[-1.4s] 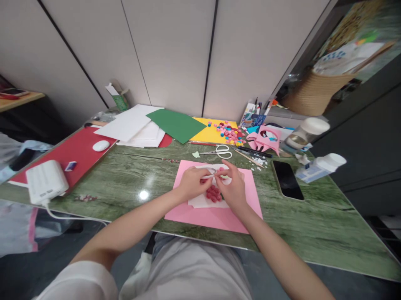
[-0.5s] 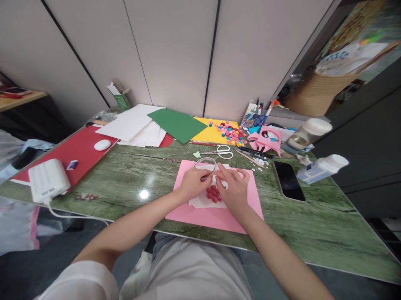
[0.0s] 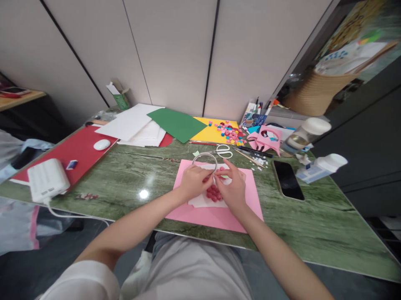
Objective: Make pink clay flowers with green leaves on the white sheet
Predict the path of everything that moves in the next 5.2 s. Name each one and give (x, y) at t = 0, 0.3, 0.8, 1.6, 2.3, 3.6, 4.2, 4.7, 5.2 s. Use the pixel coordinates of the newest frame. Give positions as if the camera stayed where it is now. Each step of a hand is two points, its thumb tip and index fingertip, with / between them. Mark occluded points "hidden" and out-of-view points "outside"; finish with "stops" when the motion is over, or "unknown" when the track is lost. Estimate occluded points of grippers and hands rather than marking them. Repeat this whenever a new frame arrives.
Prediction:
white tape roll: (204, 163) (205, 162) (207, 162) (207, 164) (204, 164) (202, 159) (172, 148) stops
left hand: (211, 176)/(213, 175) (211, 177)/(215, 172) (213, 178)/(216, 173) (214, 174)/(215, 175) (213, 175)/(212, 176) (208, 171)/(210, 168) (179, 153)/(181, 148) (205, 171)/(211, 167) (218, 176)/(215, 178)
right hand: (217, 176)/(225, 158) (217, 177)/(229, 158) (219, 177)/(230, 162) (222, 175)/(232, 159) (219, 174)/(226, 158) (231, 168)/(241, 160) (225, 174)/(233, 156) (227, 175)/(233, 158) (219, 177)/(229, 156)

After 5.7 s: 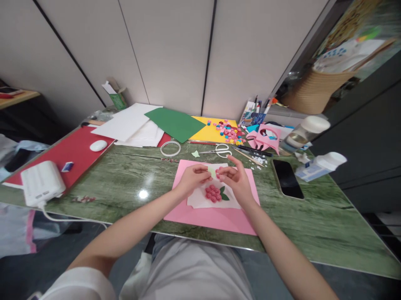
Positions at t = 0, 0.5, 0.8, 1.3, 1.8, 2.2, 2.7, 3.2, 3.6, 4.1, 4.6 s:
right hand: (222, 176)/(228, 158) (222, 175)/(225, 158) (220, 175)/(226, 158) (223, 175)/(227, 159) (222, 176)/(226, 161) (221, 177)/(224, 162) (221, 177)/(224, 161) (221, 175)/(223, 162) (222, 174)/(222, 162) (221, 174)/(221, 164) (222, 176)/(226, 162)

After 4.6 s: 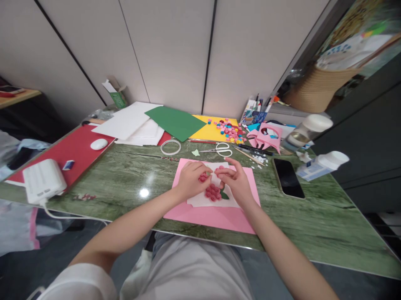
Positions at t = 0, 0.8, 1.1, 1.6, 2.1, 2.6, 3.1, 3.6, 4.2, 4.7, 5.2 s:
light green paper leaf: (212, 174) (212, 176) (213, 182) stops
left hand: (210, 176)/(212, 175) (213, 182)/(210, 179) (214, 188)/(209, 187) (214, 189)/(211, 187) (209, 176)/(210, 176) (212, 178)/(212, 178) (211, 179)/(210, 178) (211, 181)/(210, 179) (212, 182)/(210, 180) (213, 179)/(211, 178) (214, 178)/(212, 178)
right hand: (221, 175)/(226, 161) (224, 181)/(230, 165) (222, 184)/(223, 171) (221, 185)/(218, 174) (223, 178)/(228, 162) (221, 181)/(221, 166) (219, 181)/(221, 165) (221, 175)/(219, 164) (223, 174)/(222, 164) (216, 179)/(219, 164) (216, 178)/(221, 163)

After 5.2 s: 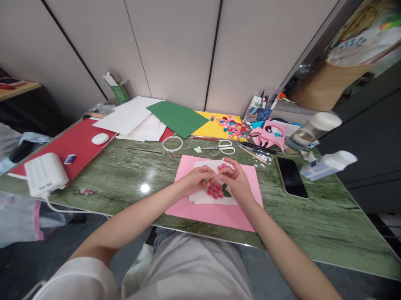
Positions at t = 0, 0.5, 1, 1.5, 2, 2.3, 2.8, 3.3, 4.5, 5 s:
light green paper leaf: (215, 178) (215, 178) (214, 174) (217, 172) (217, 176) (217, 175) (218, 173) stops
left hand: (217, 175)/(215, 175) (218, 175)/(215, 177) (216, 179)/(219, 174) (218, 173)/(216, 170) (217, 174)/(217, 172) (218, 176)/(217, 170) (217, 175)/(218, 170) (218, 175)/(219, 171) (213, 171)/(214, 165) (211, 164)/(217, 165)
right hand: (220, 176)/(224, 160) (220, 174)/(226, 159) (223, 173)/(229, 158) (223, 174)/(229, 158) (226, 174)/(233, 156) (223, 177)/(229, 160) (223, 179)/(220, 171) (221, 178)/(219, 171) (225, 173)/(231, 156) (223, 172)/(229, 157)

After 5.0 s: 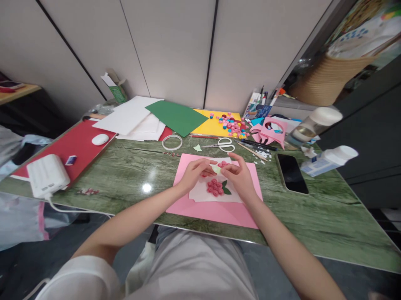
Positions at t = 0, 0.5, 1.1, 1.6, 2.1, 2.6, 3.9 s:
light green paper leaf: (216, 168) (217, 168) (216, 169) (217, 170) (213, 167) (214, 165) (209, 163)
left hand: (210, 162)/(216, 163) (218, 172)/(216, 174) (217, 171)/(214, 171) (218, 172)/(215, 172) (214, 168)/(210, 170) (214, 166)/(215, 168) (213, 167)/(213, 165)
right hand: (223, 170)/(228, 155) (222, 171)/(230, 153) (221, 171)/(229, 153) (222, 170)/(228, 154) (223, 172)/(224, 160) (225, 175)/(219, 166) (222, 176)/(214, 164)

